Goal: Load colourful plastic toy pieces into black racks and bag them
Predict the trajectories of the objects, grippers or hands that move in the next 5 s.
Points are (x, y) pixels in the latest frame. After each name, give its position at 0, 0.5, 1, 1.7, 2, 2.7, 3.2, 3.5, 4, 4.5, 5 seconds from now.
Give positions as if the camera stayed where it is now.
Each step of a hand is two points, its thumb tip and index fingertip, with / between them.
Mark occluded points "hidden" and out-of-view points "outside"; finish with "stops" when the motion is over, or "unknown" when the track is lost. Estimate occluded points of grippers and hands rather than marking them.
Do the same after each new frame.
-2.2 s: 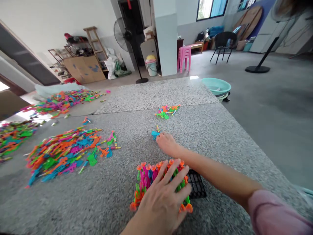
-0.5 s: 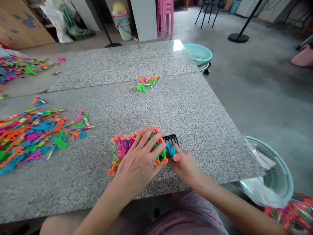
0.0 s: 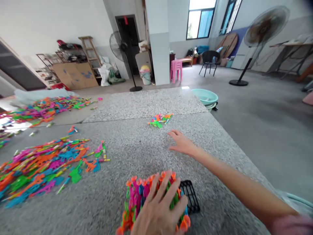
green toy pieces: (156, 124) (165, 137) (188, 154) (194, 168) (196, 171) (174, 176) hidden hidden hidden hidden hidden
orange and green toy pieces: (167, 118) (173, 125) (186, 133) (186, 133) (186, 133) (186, 133) (200, 159) (214, 186) (218, 190) (188, 199) hidden
orange and blue toy pieces: (158, 117) (164, 129) (174, 139) stops
left hand: (185, 220)/(184, 200) (177, 206)/(186, 200) (183, 225)/(189, 198) (187, 218)/(188, 196) (187, 218)/(188, 197) (184, 217)/(191, 201) (194, 221)/(194, 198) (194, 217)/(193, 205) (191, 217)/(193, 209) (192, 217)/(197, 198) (191, 217)/(193, 206)
right hand: (171, 148)/(168, 135) (164, 145)/(162, 130) (192, 149)/(187, 149) (198, 174)/(196, 170) (184, 184)/(186, 177) (177, 173)/(173, 166) unknown

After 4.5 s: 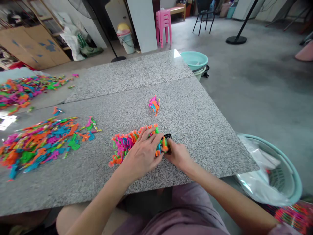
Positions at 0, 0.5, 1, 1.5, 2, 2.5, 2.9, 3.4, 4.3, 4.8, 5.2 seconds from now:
orange and blue toy pieces: (155, 106) (152, 106) (179, 114) (167, 130) (156, 133) hidden hidden hidden hidden hidden hidden
pink toy pieces: (153, 101) (153, 101) (153, 101) (153, 101) (153, 101) (152, 103) (181, 136) (164, 146) hidden hidden hidden
heap of colourful toy pieces: (44, 141) (44, 141) (44, 141) (44, 141) (44, 141) (44, 141) (44, 141) (44, 141) (30, 148) (75, 134) (102, 125)
left hand: (161, 151)/(166, 141) (161, 152)/(163, 146) (162, 151)/(163, 145) (161, 150)/(163, 142) (164, 150)/(169, 140) (162, 152)/(167, 144) (163, 151)/(168, 143) (164, 151)/(171, 137) (28, 160)/(2, 159) unknown
right hand: (166, 152)/(165, 146) (163, 104)/(156, 102) (171, 126)/(174, 124) (162, 136)/(161, 133) (157, 135)/(156, 136) (157, 111)/(158, 109) (169, 147)/(171, 147) (168, 149)/(165, 144) unknown

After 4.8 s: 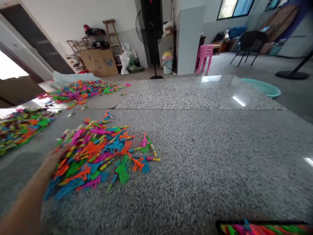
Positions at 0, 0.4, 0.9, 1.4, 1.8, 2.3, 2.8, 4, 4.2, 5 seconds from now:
black rack with colourful toys: (267, 228) (267, 228) (267, 228) outside hidden hidden hidden hidden hidden hidden
heap of colourful toy pieces: (144, 158) (179, 154) (222, 148) (219, 146) stops
orange and blue toy pieces: hidden hidden hidden (292, 189) (293, 189) outside outside hidden hidden hidden

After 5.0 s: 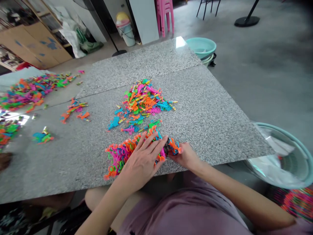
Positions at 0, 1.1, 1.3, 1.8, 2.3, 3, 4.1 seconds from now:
blue and green toy pieces: (154, 124) (176, 123) (180, 123) (186, 124) (157, 138) hidden hidden
blue toy pieces: (165, 106) (165, 106) (165, 106) (165, 106) (165, 106) (168, 108) (165, 148)
left hand: (163, 157)/(170, 139) (162, 160)/(165, 148) (162, 161)/(165, 149) (161, 159)/(164, 147) (163, 158)/(164, 147) (162, 157)/(164, 149) (162, 156)/(164, 143)
right hand: (170, 153)/(171, 153) (172, 121)/(166, 124) (185, 126)/(184, 118) (198, 129)/(196, 128) (161, 142)/(158, 141) (177, 108)/(174, 108) (169, 155)/(168, 152)

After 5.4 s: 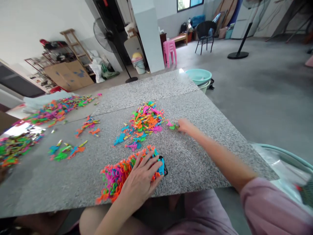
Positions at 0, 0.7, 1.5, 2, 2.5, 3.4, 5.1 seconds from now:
black rack with colourful toys: (133, 173) (133, 173) (207, 154) (174, 144) (174, 144) (174, 144) (189, 195)
clear plastic bag: hidden hidden hidden (284, 176) (277, 174) (271, 204) (194, 133)
left hand: (159, 173)/(163, 165) (159, 172)/(165, 161) (187, 189)/(176, 159) unknown

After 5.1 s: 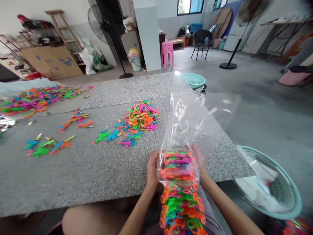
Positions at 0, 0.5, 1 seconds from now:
black rack with colourful toys: (181, 193) (184, 204) (186, 211)
clear plastic bag: (188, 134) (207, 135) (188, 143)
left hand: (164, 158)/(166, 157) (167, 158)/(168, 159) (160, 181)/(162, 180)

